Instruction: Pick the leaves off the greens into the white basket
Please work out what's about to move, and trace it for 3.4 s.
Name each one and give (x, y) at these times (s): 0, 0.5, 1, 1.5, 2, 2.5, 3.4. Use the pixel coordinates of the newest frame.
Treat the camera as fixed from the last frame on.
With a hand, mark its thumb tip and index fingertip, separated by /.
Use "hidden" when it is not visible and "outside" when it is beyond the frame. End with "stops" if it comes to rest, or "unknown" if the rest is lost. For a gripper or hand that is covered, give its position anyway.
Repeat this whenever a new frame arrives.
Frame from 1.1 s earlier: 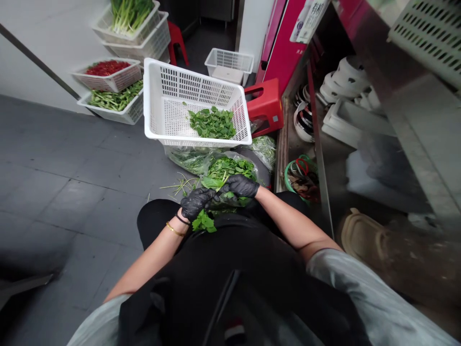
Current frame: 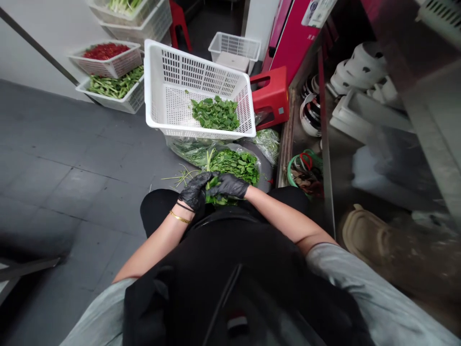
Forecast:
small bunch of leafy green stems: (213, 188) (222, 195) (222, 199) (224, 198) (209, 190) (197, 167) (194, 166)
left hand: (211, 177)/(211, 175) (215, 182)/(213, 180) (213, 187)/(213, 184) (214, 184)/(212, 184) (199, 175)/(197, 177) (190, 158)/(190, 157) (185, 152)/(185, 152)
right hand: (209, 193)/(213, 188) (219, 187)/(222, 187) (220, 187)/(229, 191) (215, 195)/(214, 194) (222, 185)/(227, 186) (214, 109)/(217, 104) (215, 139)/(214, 145)

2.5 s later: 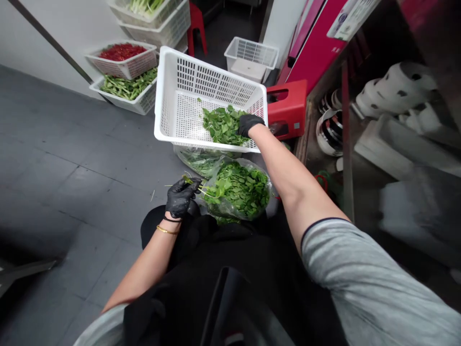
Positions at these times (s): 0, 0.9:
left hand: (199, 183)/(198, 180) (194, 175)/(193, 174)
right hand: (229, 126)/(233, 120) (227, 160)/(226, 165)

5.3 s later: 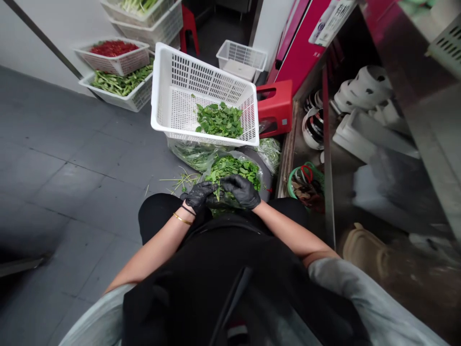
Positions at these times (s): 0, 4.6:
small bunch of leafy green stems: (217, 186) (200, 174)
right hand: (223, 185)/(219, 181) (212, 193)/(212, 193)

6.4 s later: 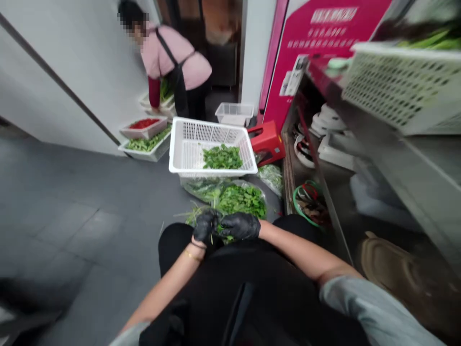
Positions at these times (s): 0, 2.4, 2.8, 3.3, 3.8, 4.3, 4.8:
large bunch of leafy green stems: hidden hidden hidden (237, 192) (223, 187) (216, 192) (216, 189)
left hand: (221, 217)/(220, 221) (218, 213)/(220, 214) (217, 213)/(220, 213) (235, 196)/(235, 191) (227, 193)/(232, 191) (219, 199)/(223, 195) (217, 198)/(221, 194)
right hand: (221, 235)/(225, 235) (241, 198)/(243, 192) (250, 192)/(249, 192) (247, 185)/(241, 185) (243, 191)/(243, 179) (235, 204)/(237, 204) (231, 210)/(233, 209)

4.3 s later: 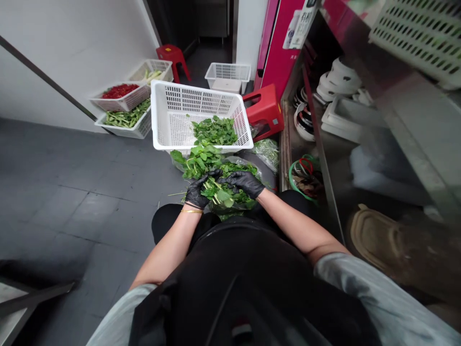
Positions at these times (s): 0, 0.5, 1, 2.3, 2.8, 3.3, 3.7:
large bunch of leafy green stems: (204, 168) (203, 165) (193, 167) (203, 176) (194, 168) (187, 143) (180, 136)
left hand: (207, 176)/(212, 172) (206, 174)/(209, 170) (197, 175)/(199, 169) unknown
right hand: (225, 181)/(227, 181) (221, 187)/(224, 186) (220, 203)/(226, 199) (209, 170)/(212, 168) (207, 177)/(204, 173) (205, 144)/(203, 141) (201, 131)/(204, 136)

